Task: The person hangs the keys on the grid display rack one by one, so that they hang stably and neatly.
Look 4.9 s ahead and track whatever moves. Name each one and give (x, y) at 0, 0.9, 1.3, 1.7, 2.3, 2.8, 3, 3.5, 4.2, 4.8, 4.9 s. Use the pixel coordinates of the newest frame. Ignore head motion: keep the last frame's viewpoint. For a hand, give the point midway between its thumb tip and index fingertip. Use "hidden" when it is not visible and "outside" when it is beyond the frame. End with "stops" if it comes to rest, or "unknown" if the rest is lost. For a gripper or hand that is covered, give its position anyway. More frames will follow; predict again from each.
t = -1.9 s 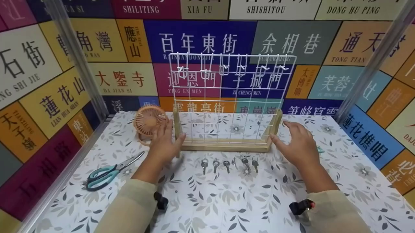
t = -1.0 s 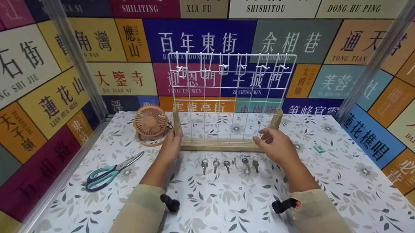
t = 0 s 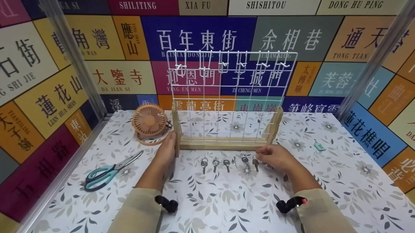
dark metal key with ring: (255, 164) (256, 162) (245, 154) (222, 139) (190, 105) (180, 84) (178, 82) (178, 83) (182, 75) stops
right hand: (260, 152) (258, 151) (251, 143) (226, 131) (196, 93) (185, 73) (184, 71) (184, 70) (214, 103) (240, 126) (245, 127)

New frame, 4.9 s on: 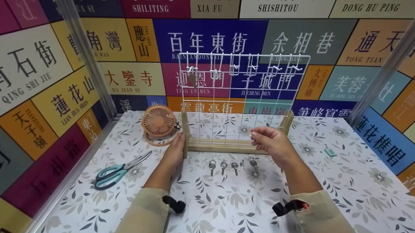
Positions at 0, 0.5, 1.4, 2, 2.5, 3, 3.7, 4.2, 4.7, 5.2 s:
round-headed metal key with ring: (254, 164) (254, 164) (254, 164) (254, 165) (254, 166) (253, 164) (236, 144) (224, 106) (215, 81) (217, 86)
right hand: (254, 130) (256, 142) (256, 154) (255, 157) (254, 156) (255, 151) (242, 130) (230, 94) (223, 71) (226, 75)

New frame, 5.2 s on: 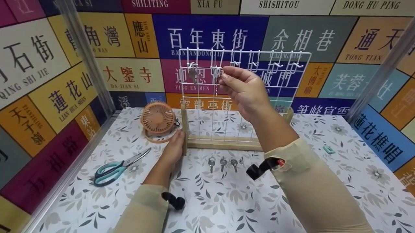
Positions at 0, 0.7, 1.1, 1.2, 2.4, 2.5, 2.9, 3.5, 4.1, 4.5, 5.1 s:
small silver key with ring: (242, 162) (242, 162) (242, 162) (242, 162) (242, 162) (242, 162) (241, 162) (242, 162) (238, 144) (242, 119) (239, 88)
right hand: (227, 72) (239, 107) (241, 125) (243, 129) (244, 154) (244, 155) (243, 156) (244, 153) (241, 135) (245, 109) (244, 78)

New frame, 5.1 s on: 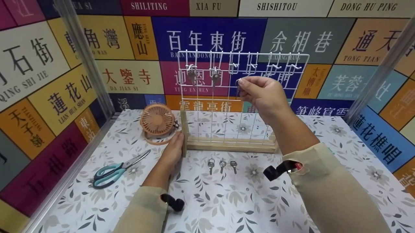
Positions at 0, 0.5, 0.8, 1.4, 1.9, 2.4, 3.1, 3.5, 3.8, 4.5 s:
small silver key with ring: (238, 89) (237, 74) (237, 71) (232, 69) stops
right hand: (243, 80) (243, 66) (242, 65) (245, 83) (241, 116) (239, 132) (235, 150) (234, 155) stops

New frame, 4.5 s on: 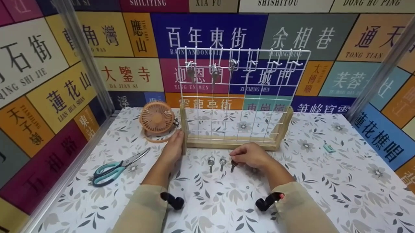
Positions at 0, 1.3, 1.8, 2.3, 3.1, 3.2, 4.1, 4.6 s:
square-headed metal key with ring: (233, 165) (242, 129) (256, 94) (256, 74) (255, 74) (255, 74) (251, 71) (251, 71)
right hand: (235, 154) (249, 119) (262, 82) (263, 61) (264, 60) (264, 61) (238, 118) (229, 133)

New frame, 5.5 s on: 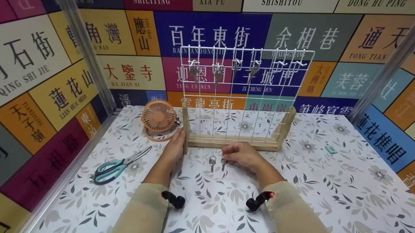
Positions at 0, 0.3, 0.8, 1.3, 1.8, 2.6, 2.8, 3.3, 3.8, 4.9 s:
round-headed silver key with ring: (224, 163) (224, 163) (222, 163) (223, 154) (231, 137) (276, 89) (283, 79) (285, 74) (278, 74) (278, 74)
right hand: (226, 151) (227, 153) (226, 153) (230, 145) (238, 127) (282, 77) (292, 66) (294, 60) (292, 71) (222, 127)

